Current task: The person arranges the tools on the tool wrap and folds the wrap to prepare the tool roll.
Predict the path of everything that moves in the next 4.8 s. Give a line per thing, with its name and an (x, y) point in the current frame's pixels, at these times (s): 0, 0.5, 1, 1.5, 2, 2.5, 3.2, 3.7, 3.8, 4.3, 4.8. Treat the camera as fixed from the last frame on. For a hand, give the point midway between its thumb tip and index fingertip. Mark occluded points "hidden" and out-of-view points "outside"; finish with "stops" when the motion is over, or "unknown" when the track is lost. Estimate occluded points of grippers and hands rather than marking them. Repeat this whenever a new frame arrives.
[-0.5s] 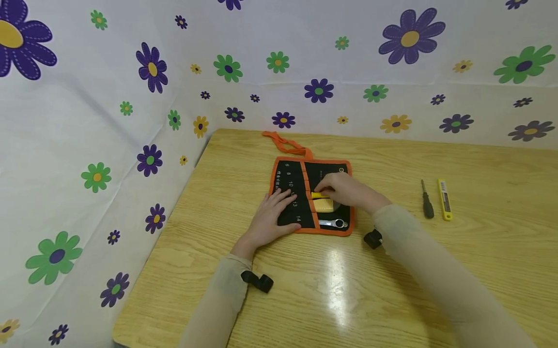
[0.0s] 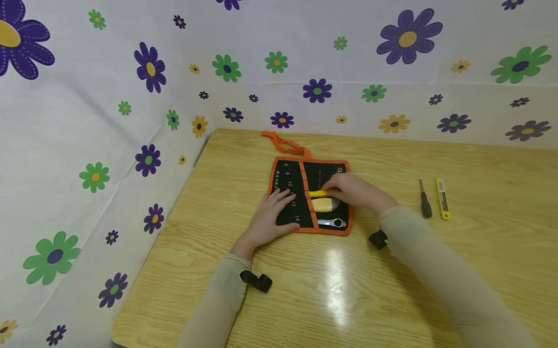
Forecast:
yellow utility knife: (443, 199) (443, 199) (443, 199) (443, 199) (443, 199) (443, 198) (443, 197) (443, 196) (444, 195) (422, 178) (348, 180)
right hand: (325, 193) (320, 194) (317, 194) (308, 193) (341, 188) (407, 192) (437, 200) (440, 200) (441, 199) (422, 184) (355, 184)

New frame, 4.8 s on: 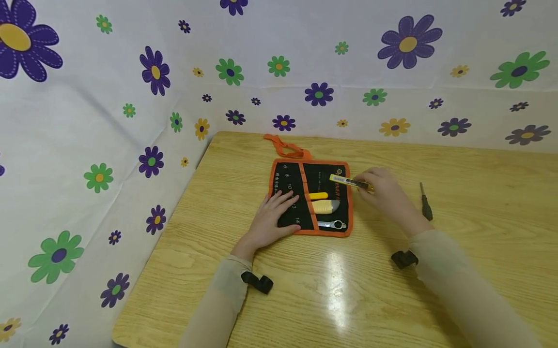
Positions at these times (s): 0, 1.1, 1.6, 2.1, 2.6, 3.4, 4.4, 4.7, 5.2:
yellow utility knife: (349, 182) (323, 187) (321, 187) (319, 187) (323, 187) (313, 186) stops
right hand: (356, 186) (329, 185) (324, 186) (320, 187) (338, 186) (317, 186) (362, 184) (399, 190) (420, 206)

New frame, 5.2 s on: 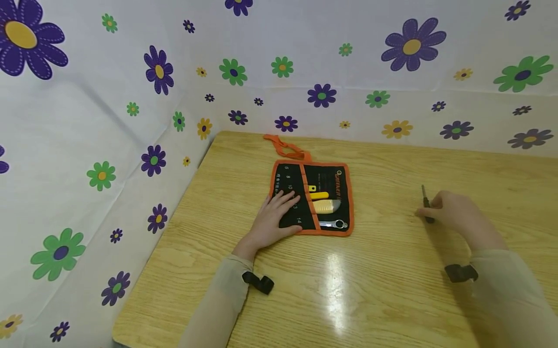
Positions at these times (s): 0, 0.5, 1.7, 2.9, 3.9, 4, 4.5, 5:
black-handled screwdriver: (426, 204) (418, 197) (325, 180) (320, 179) (315, 181) stops
right hand: (422, 208) (419, 204) (333, 182) (327, 179) (317, 181) (317, 181) (327, 183) (335, 202)

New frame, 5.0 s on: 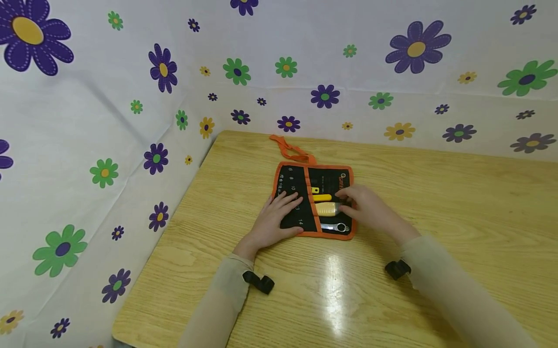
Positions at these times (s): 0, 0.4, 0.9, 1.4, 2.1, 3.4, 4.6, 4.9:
right hand: (337, 203) (338, 226) (338, 233) (338, 225) (340, 222) (335, 209) (341, 201) (334, 205)

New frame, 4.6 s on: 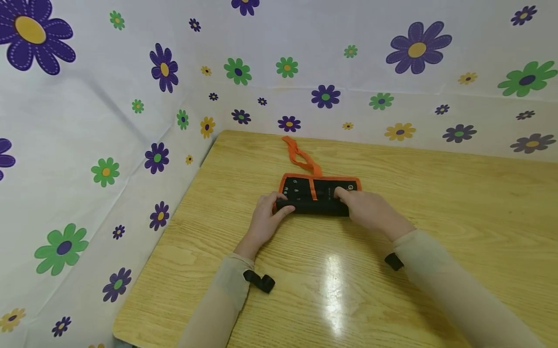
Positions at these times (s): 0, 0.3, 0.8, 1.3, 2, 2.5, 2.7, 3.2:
black tool wrap with orange trim: (317, 196) (317, 199) (315, 200) (314, 199) (313, 198) (312, 203) (313, 203) (315, 207)

